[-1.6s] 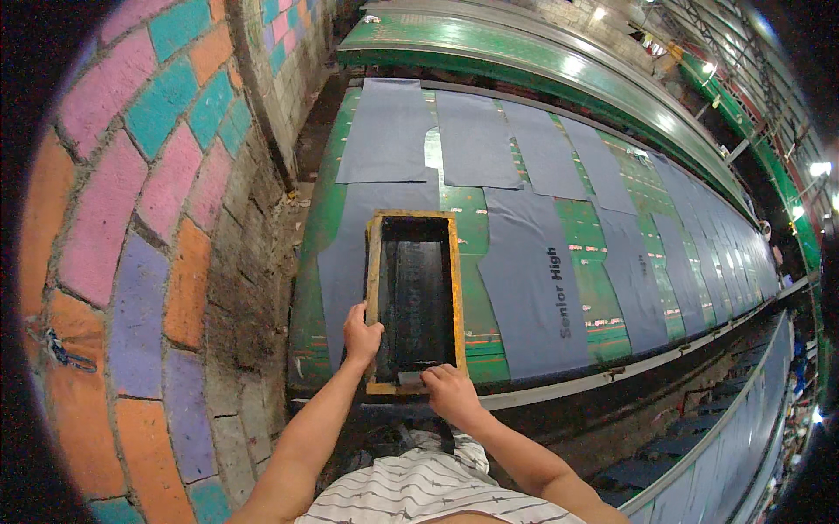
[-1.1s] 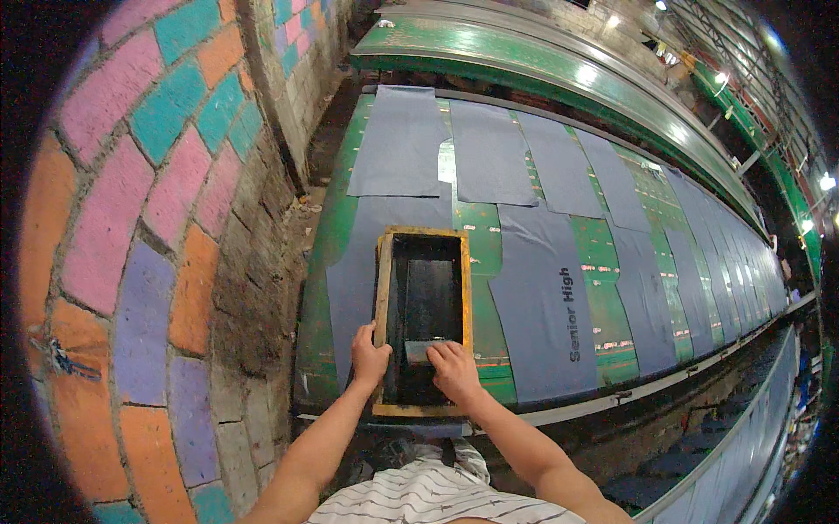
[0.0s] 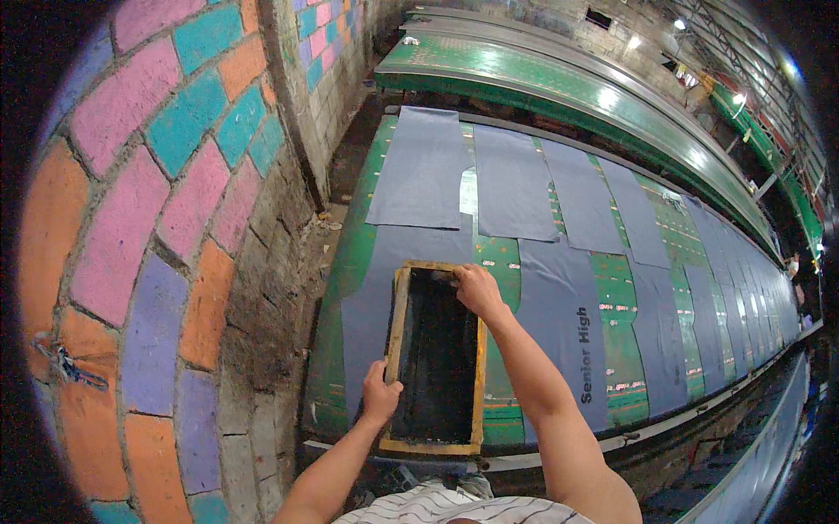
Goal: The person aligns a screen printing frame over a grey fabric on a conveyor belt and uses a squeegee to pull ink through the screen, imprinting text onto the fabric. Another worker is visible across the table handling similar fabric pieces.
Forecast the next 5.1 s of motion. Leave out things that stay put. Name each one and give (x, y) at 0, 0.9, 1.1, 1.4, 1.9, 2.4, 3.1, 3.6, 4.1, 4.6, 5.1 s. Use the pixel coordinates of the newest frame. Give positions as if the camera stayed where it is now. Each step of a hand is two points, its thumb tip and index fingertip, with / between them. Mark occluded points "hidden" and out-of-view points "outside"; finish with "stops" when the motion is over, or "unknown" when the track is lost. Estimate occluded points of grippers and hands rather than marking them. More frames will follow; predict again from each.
yellow wooden screen printing frame: (437, 356) (435, 357) (434, 357) (437, 356) (438, 357) (438, 350) (391, 350) (343, 343) (311, 338) (349, 312) (386, 275)
small grey squeegee: (452, 275) (439, 355) (436, 397) (435, 433) (436, 433) (435, 439) (409, 438) (356, 433) (306, 428) (331, 405) (336, 353)
left hand: (396, 383)/(385, 361) (395, 379)/(386, 356) (395, 377)/(385, 353) (396, 375)/(386, 352) (394, 375)/(385, 350) (391, 379)/(381, 351) (352, 384)/(334, 354) (304, 373)/(290, 344) (272, 358)/(267, 326) (303, 332)/(302, 300) (338, 277)/(347, 250)
right hand: (455, 283)/(456, 277) (450, 368)/(450, 361) (447, 413)/(444, 403) (443, 454)/(438, 439) (477, 402)/(486, 393) (480, 406)/(482, 398) (449, 398)/(449, 391) (396, 399)/(397, 393) (350, 403)/(353, 394) (383, 386)/(388, 376) (390, 349)/(398, 345)

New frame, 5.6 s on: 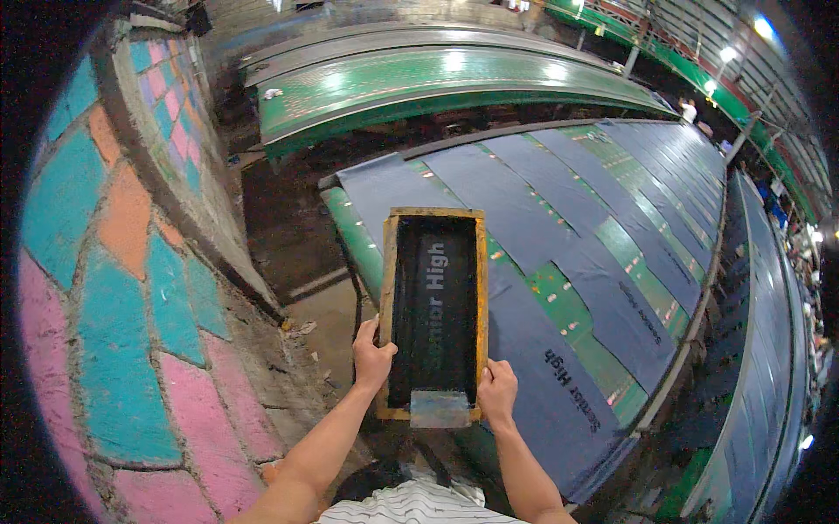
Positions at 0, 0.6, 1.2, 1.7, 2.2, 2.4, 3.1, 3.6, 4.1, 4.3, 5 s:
yellow wooden screen printing frame: (434, 310) (347, 232) (327, 164) (334, 130) (374, 113) (394, 110) (432, 150) (419, 170) (399, 193) (394, 206) (389, 219)
small grey squeegee: (439, 409) (368, 314) (332, 223) (322, 177) (348, 152) (360, 147) (379, 158) (383, 162) (366, 179) (364, 188) (363, 196)
left hand: (388, 345)/(379, 316) (317, 267)/(309, 249) (298, 187)/(295, 174) (308, 143)/(309, 131) (348, 121)/(353, 111) (368, 116)/(376, 107) (420, 139)/(438, 137) (424, 153)/(442, 158) (411, 175)/(428, 180) (408, 187)/(424, 192) (407, 195)/(421, 202)
right hand: (484, 370)/(483, 361) (399, 270)/(397, 263) (360, 189)/(360, 185) (352, 154)/(354, 152) (378, 137)/(383, 135) (391, 136)/(396, 136) (389, 167)/(392, 170) (374, 176)/(375, 181) (351, 196)/(352, 199) (348, 205)/(348, 208) (347, 216)/(345, 222)

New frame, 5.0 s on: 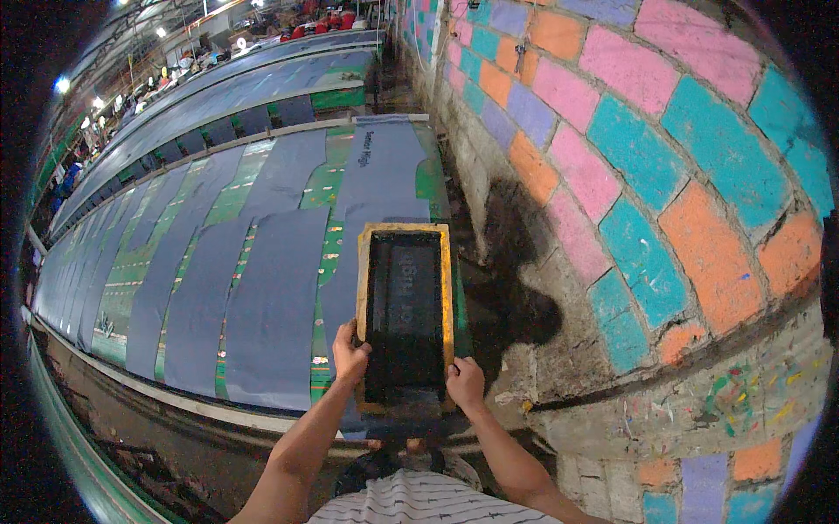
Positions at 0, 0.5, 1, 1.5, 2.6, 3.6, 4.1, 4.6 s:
small grey squeegee: (413, 405) (414, 407) (418, 407) (418, 406) (412, 379) (411, 364) (412, 289) (413, 253)
left hand: (365, 346)/(358, 319) (366, 352)/(359, 328) (370, 352)/(362, 328) (370, 353)/(361, 329) (373, 351)/(362, 331) stops
right hand: (449, 367)/(453, 362) (447, 371)/(452, 366) (450, 369)/(455, 367) (451, 371)/(456, 363) (417, 385)/(419, 376) (422, 375)/(414, 359) (418, 295)/(414, 285) (420, 256)/(419, 250)

